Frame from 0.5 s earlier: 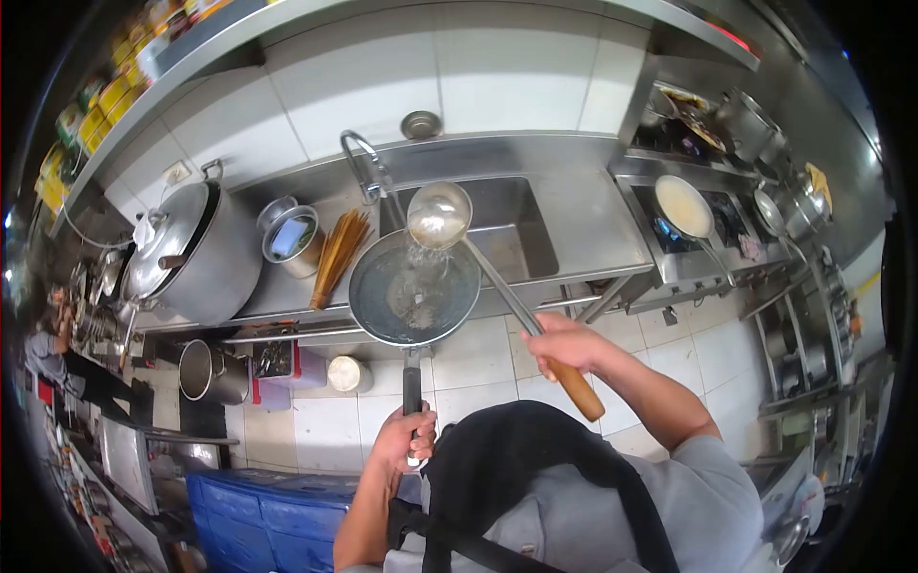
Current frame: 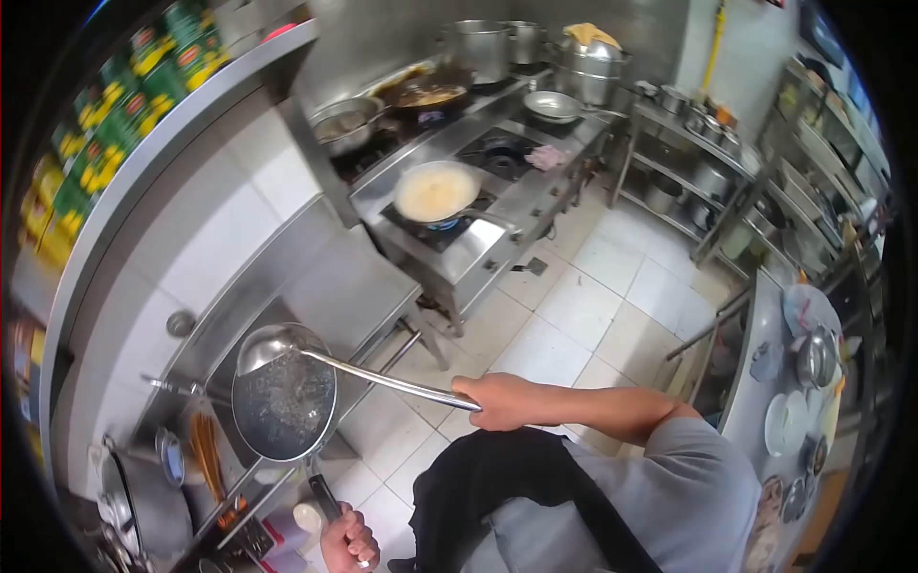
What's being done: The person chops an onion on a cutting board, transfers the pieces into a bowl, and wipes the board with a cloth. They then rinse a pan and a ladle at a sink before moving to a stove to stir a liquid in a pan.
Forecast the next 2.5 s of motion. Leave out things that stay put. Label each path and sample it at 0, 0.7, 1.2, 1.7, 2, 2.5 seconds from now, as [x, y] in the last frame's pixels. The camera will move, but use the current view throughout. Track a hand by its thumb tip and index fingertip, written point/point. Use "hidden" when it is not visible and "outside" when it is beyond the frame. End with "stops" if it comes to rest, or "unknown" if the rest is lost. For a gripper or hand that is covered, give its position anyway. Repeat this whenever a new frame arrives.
dark gray frying pan with black handle: [284, 404] [467, 148] [519, 112] [530, 105] stops
steel ladle with wooden handle: [376, 378] [593, 154] [583, 110] [553, 114] stops
empty silver frying pan with metal handle: [554, 105] [554, 105] [554, 105] [554, 105] [550, 110] [511, 126]
left hand: [348, 513]/[345, 523] [471, 238]/[467, 242] [548, 164]/[543, 165] [587, 144]/[584, 148] [597, 144]/[593, 148] [601, 151]/[598, 156]
right hand: [478, 413]/[466, 399] [610, 206]/[606, 203] [600, 141]/[595, 144] [566, 135]/[566, 133] [599, 122]/[600, 123] [574, 135]/[572, 140]

